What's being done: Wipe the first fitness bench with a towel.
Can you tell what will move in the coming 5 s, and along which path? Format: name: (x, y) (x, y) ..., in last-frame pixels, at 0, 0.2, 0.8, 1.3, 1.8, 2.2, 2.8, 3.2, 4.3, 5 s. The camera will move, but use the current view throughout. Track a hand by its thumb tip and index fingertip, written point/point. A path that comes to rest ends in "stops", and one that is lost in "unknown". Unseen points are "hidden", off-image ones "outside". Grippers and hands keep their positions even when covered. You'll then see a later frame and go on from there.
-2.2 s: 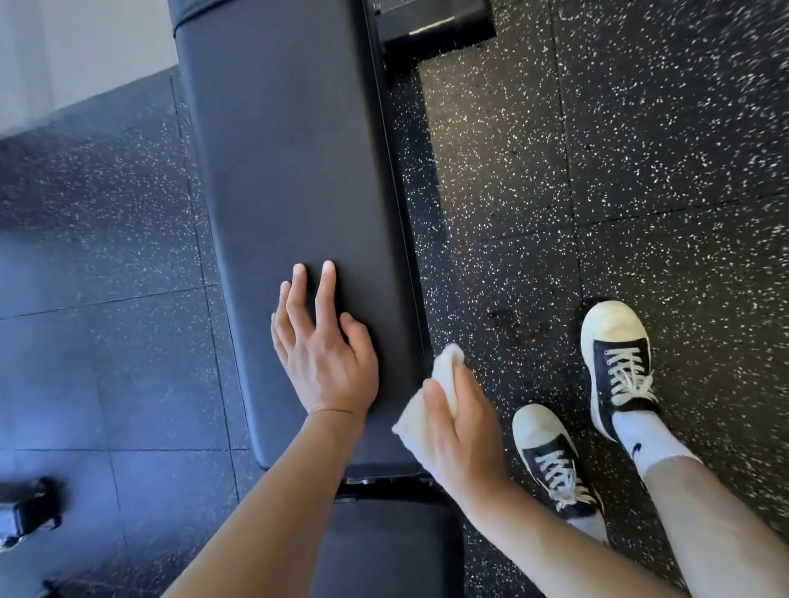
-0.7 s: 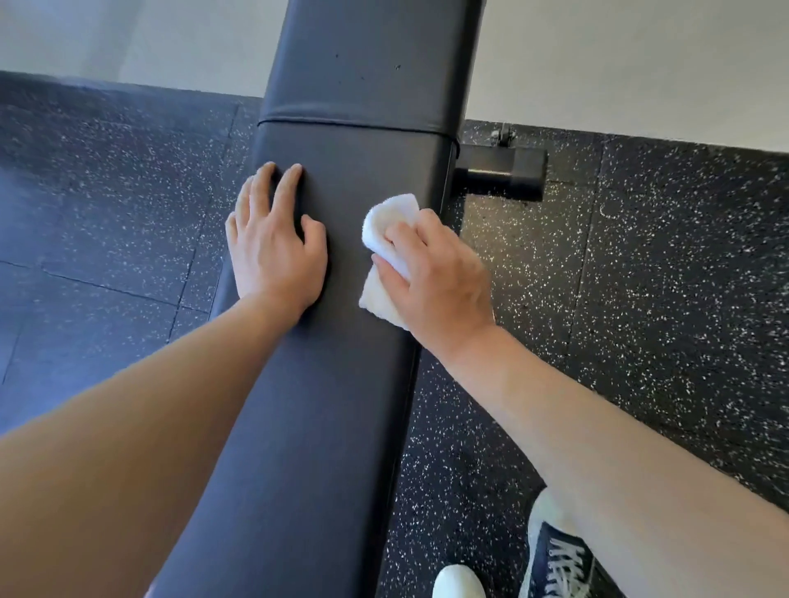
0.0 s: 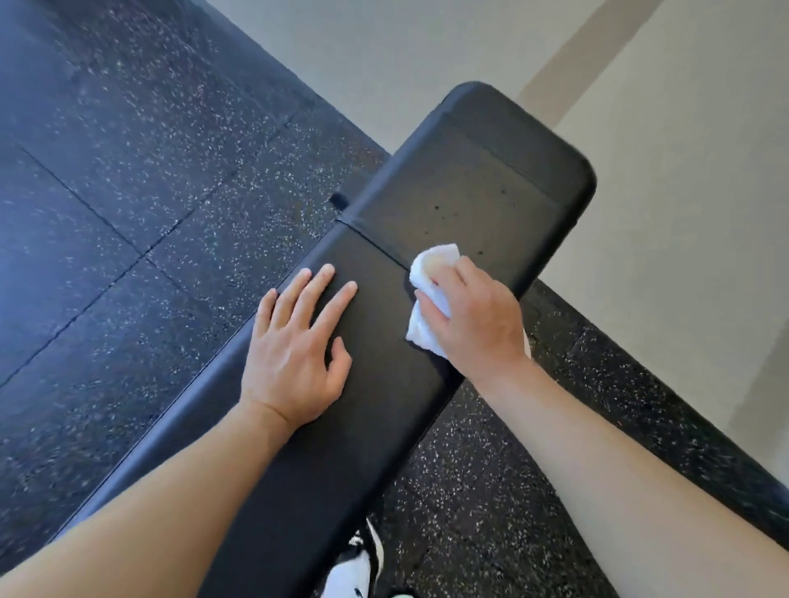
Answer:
white towel: (432, 296) (409, 257) (365, 218) (481, 297) (436, 249) (406, 247) (511, 201) (394, 257) (459, 269) (338, 190)
left hand: (333, 341)/(343, 285) (334, 342)/(343, 285) (340, 318)/(340, 275) (377, 297)/(355, 251) stops
right hand: (429, 286)/(444, 286) (410, 244)/(418, 247) (359, 211)/(374, 210) (468, 280)/(487, 292) (427, 235)/(446, 244) (399, 238)/(418, 242) (511, 188)/(524, 200) (386, 252)/(405, 254) (452, 258)/(465, 263) (337, 185)/(354, 180)

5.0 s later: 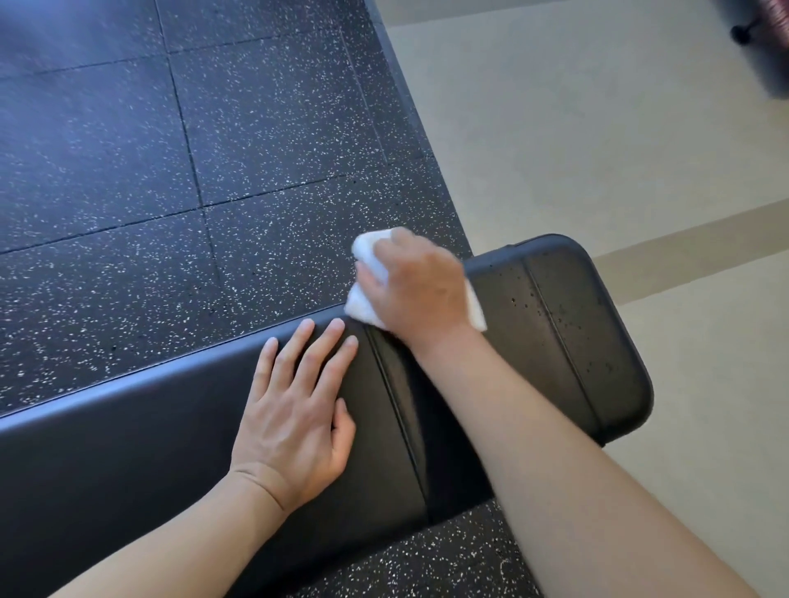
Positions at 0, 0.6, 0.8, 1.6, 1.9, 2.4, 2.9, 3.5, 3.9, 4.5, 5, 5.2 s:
white towel: (372, 271) (375, 290) (429, 352) (486, 309) (492, 395) (410, 321) (456, 269) (493, 297) (369, 285) (454, 254) (447, 317) (469, 270)
right hand: (375, 266)/(393, 270) (374, 280)/(389, 290) (427, 342)/(444, 360) (487, 294)/(499, 312) (500, 376)/(508, 404) (414, 313)/(427, 301) (456, 259)/(470, 264) (493, 287)/(504, 294) (367, 278)/(382, 283) (455, 241)/(466, 245) (443, 304)/(457, 311) (468, 259)/(477, 269)

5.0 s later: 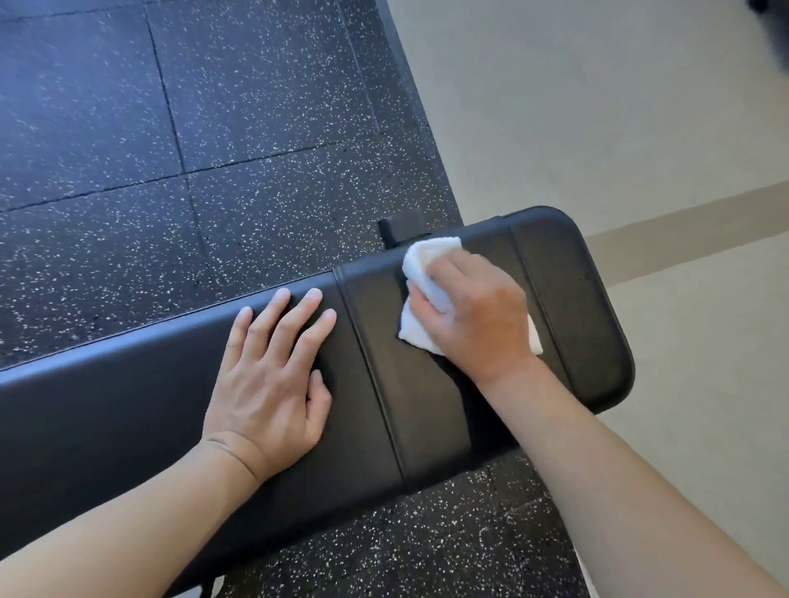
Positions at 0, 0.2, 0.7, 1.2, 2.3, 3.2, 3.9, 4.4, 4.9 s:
white towel: (429, 290) (454, 242) (316, 266) (426, 234) (442, 236) (429, 318) (450, 414) (456, 511) (538, 445)
left hand: (315, 375)/(324, 315) (314, 376)/(322, 318) (275, 315)/(281, 290) (275, 302)/(276, 288) (273, 301)/(275, 287) (277, 303)/(281, 297) (349, 357)/(384, 312) (465, 386)/(512, 352) (466, 388)/(513, 352)
right hand: (425, 276)/(439, 283) (452, 229)/(462, 241) (320, 255)/(325, 263) (436, 227)/(441, 232) (450, 217)/(463, 226) (426, 309)/(445, 319) (448, 417)/(463, 409) (469, 504)/(466, 536) (538, 441)/(557, 455)

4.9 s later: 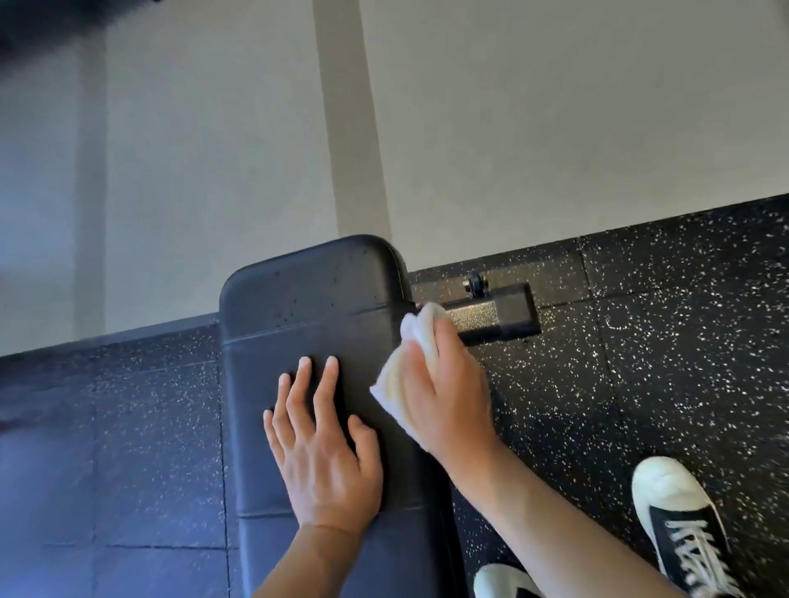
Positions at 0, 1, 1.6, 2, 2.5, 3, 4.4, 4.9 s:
white towel: (407, 364) (420, 421) (426, 450) (407, 364) (403, 340) (416, 441) (335, 258) (339, 290)
left hand: (350, 420)/(328, 362) (351, 421)/(327, 364) (351, 422)/(327, 364) (351, 421)/(326, 363) (351, 420)/(327, 363) (351, 419)/(327, 362) (300, 390)/(265, 361) (303, 389)/(261, 359)
right hand: (407, 359)/(418, 348) (420, 408)/(434, 375) (422, 423)/(434, 414) (413, 327)/(423, 341) (410, 298)/(413, 311) (415, 402)/(429, 409) (318, 242)/(329, 237) (331, 279)/(345, 277)

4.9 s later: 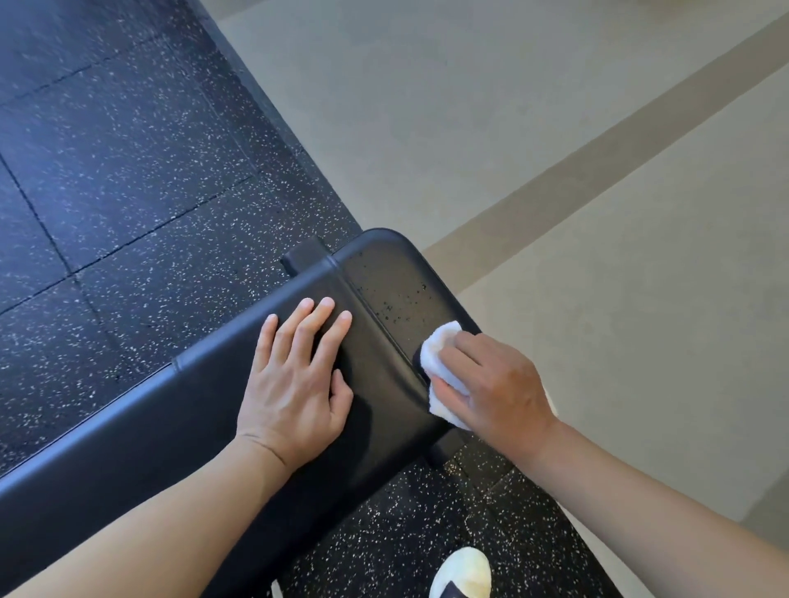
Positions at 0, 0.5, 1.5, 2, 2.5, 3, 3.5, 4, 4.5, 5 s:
white towel: (444, 367) (334, 241) (354, 263) (397, 296) (415, 334) (439, 287) (470, 407) (466, 416) (489, 383) (474, 335)
right hand: (450, 354)/(459, 369) (332, 223)/(343, 220) (352, 241)/(364, 239) (394, 280)/(406, 283) (421, 314)/(435, 331) (456, 268)/(468, 282) (478, 388)/(487, 386) (503, 396)/(484, 403) (517, 357)/(509, 370) (483, 306)/(492, 326)

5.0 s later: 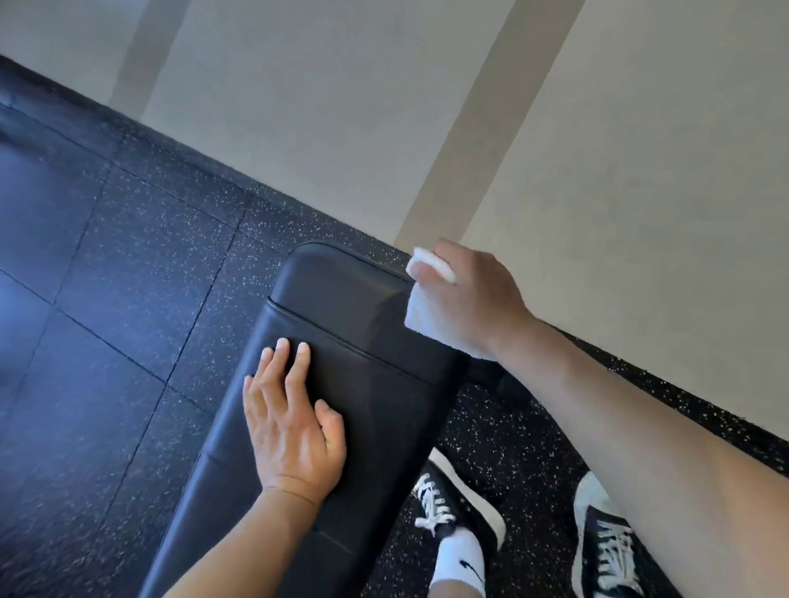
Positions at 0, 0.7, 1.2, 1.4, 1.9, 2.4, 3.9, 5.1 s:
white towel: (429, 302) (347, 261) (445, 298) (384, 268) (446, 288) (325, 245) (269, 281) (384, 314)
left hand: (319, 403)/(297, 348) (311, 379)/(300, 341) (319, 285)/(303, 266) (319, 286)/(303, 268) (320, 286)/(303, 267) (320, 282)/(304, 266) (274, 344)/(262, 331) (267, 343)/(260, 338)
right hand: (425, 268)/(444, 284) (331, 229)/(363, 238) (422, 272)/(464, 278) (360, 243)/(401, 251) (425, 271)/(437, 275) (310, 223)/(337, 227) (250, 275)/(261, 271) (383, 320)/(393, 312)

